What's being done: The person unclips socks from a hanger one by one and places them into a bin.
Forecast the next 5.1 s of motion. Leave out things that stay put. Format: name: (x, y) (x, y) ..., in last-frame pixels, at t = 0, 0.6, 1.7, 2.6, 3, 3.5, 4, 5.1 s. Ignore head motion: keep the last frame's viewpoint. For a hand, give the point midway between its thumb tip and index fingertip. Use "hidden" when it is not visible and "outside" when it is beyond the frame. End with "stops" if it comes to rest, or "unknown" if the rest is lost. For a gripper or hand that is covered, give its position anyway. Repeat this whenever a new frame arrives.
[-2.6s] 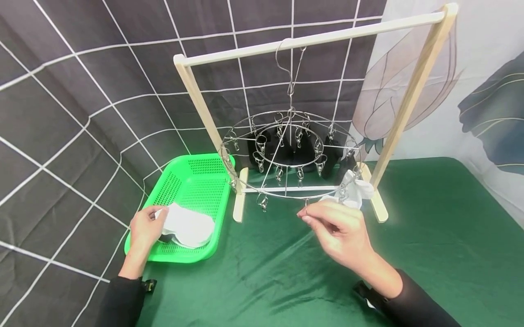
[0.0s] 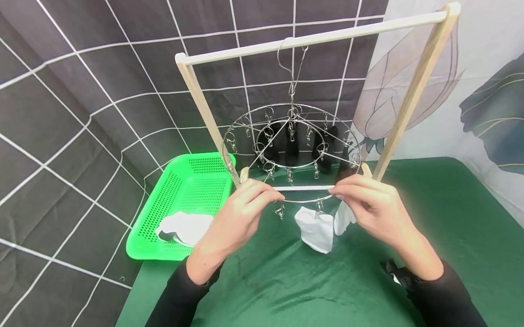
white sock: (315, 229) (315, 229) (309, 241) (308, 242) (312, 246) (311, 250) (269, 243) (190, 223)
left hand: (277, 198) (296, 253) (306, 227) (305, 227) (309, 229) (310, 234) (262, 227) (165, 202)
right hand: (340, 194) (335, 197) (324, 198) (306, 215) (307, 217) (310, 217) stops

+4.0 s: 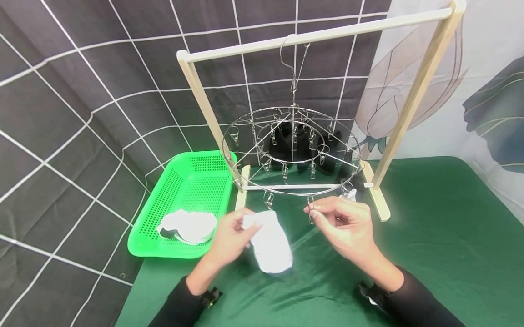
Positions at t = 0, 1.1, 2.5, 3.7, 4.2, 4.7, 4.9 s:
white sock: (270, 242) (191, 221) (194, 224) stops
white sock: (350, 195) (350, 195) (350, 195) (350, 195) (350, 195) (350, 195) (306, 230)
left hand: (263, 225) (166, 200) (302, 202) (269, 194) (272, 205) (294, 227) (301, 215)
right hand: (317, 215) (313, 216) (306, 216) (342, 188) (339, 191) (334, 193) (331, 195)

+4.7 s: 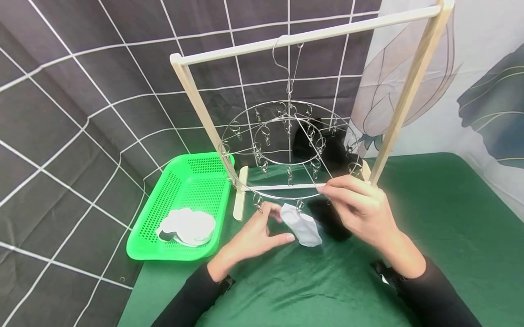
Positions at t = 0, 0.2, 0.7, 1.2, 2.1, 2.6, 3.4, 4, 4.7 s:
white sock: (301, 225) (300, 228) (296, 233) (298, 236) (298, 247) (230, 219) (179, 223) stops
left hand: (291, 226) (298, 214) (298, 221) (301, 223) (304, 233) (230, 209) (157, 199) (240, 194) (281, 199)
right hand: (329, 192) (326, 193) (326, 194) (313, 211) (304, 211) (305, 210) (305, 210) (299, 213) (293, 220)

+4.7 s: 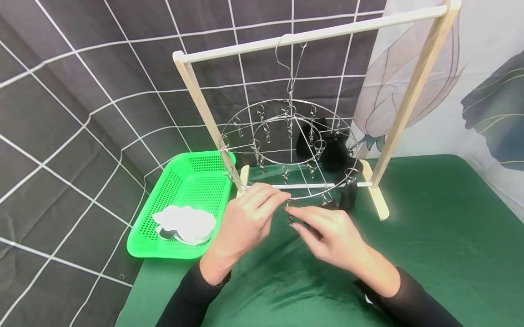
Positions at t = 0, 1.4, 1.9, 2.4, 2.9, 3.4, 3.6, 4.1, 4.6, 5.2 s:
black sock: (329, 207) (329, 207) (329, 207) (299, 231) (298, 235) (298, 238) (297, 241) (300, 245) (301, 248) (223, 215)
left hand: (282, 198) (257, 188) (282, 248) (297, 219) (297, 223) (297, 228) (298, 229) (303, 232) (307, 236) (220, 200)
right hand: (294, 220) (337, 192) (332, 195) (330, 196) (327, 195) (322, 203) (300, 213) (297, 216) (303, 215) (303, 216)

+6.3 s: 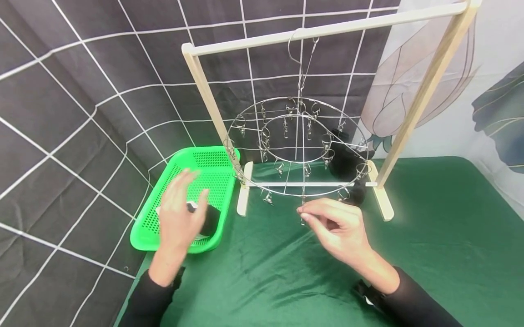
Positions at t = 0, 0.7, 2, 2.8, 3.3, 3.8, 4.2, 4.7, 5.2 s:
black sock: (332, 224) (332, 224) (332, 224) (332, 224) (315, 231) (313, 239) (310, 239) (314, 242) (309, 246)
left hand: (202, 182) (290, 194) (265, 185) (282, 244) (308, 221) (306, 225) (306, 225) (309, 227) (307, 233)
right hand: (305, 215) (302, 216) (351, 187) (347, 189) (344, 191) (346, 186) (326, 210) (310, 212) (316, 212)

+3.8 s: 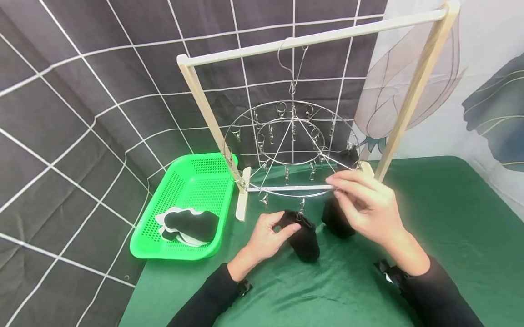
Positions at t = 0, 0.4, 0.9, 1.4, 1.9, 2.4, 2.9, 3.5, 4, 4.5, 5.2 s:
black sock: (303, 236) (302, 238) (306, 241) (303, 246) (257, 229) (197, 207) (193, 222) stops
left hand: (302, 226) (303, 226) (306, 229) (303, 235) (254, 219) (188, 198) (160, 189) (278, 195) (297, 197) (282, 198) (270, 193)
right hand: (338, 186) (320, 211) (305, 213) (311, 213) (309, 213) (308, 214) (307, 214) (304, 215) (304, 216) (311, 210) (330, 192)

